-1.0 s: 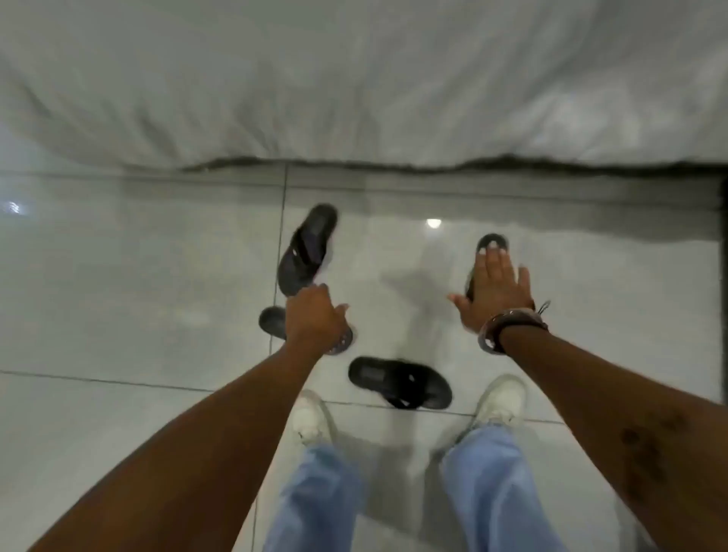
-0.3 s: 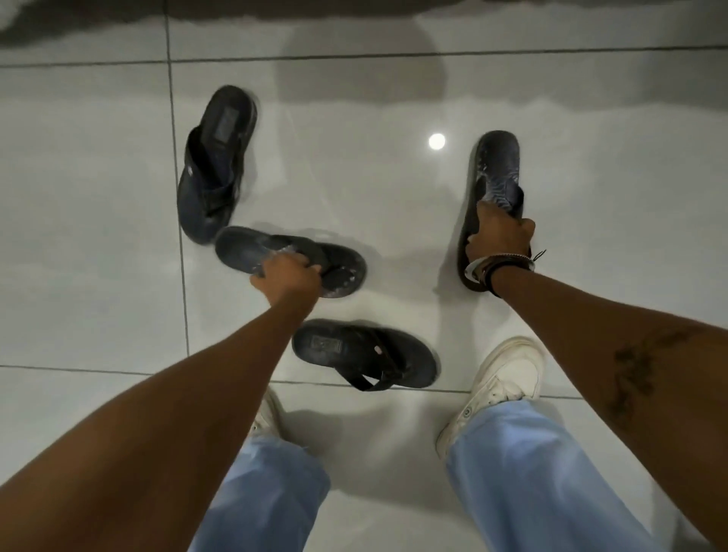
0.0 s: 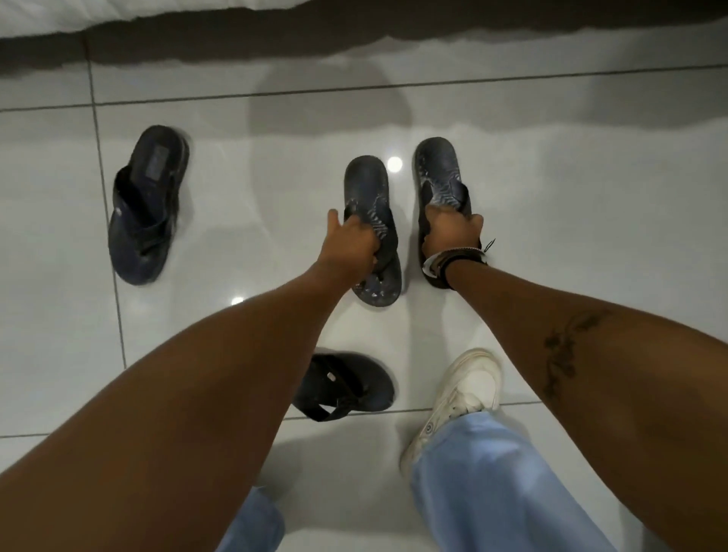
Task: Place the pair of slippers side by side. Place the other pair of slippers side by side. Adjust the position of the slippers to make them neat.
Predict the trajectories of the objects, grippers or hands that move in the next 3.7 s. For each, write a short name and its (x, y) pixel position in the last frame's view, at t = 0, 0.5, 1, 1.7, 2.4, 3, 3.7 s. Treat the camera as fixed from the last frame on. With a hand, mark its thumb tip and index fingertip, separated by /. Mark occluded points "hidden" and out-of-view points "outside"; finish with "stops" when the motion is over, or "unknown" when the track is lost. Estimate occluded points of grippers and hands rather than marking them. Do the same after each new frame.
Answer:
black flip-flop with patterned insole: (372, 231) (382, 216) (382, 216) (382, 216) (382, 216) (382, 216) (379, 235)
black flip-flop with gray label: (148, 205) (148, 205) (120, 224) (123, 249) (30, 199) (35, 183) (64, 187)
black flip-flop with gray label: (328, 385) (328, 385) (264, 314) (216, 235) (118, 194) (124, 186) (126, 185)
left hand: (370, 256)/(368, 257) (273, 244)/(276, 222) (127, 248)/(126, 251) (177, 239)/(161, 260) (66, 195)/(58, 193) (92, 174)/(79, 190) (297, 252)/(248, 190)
right hand: (434, 228)/(430, 216) (347, 373)/(337, 365) (223, 351)/(231, 337) (213, 243)/(212, 203) (284, 242)/(271, 174) (278, 221)/(272, 181) (397, 232)/(400, 237)

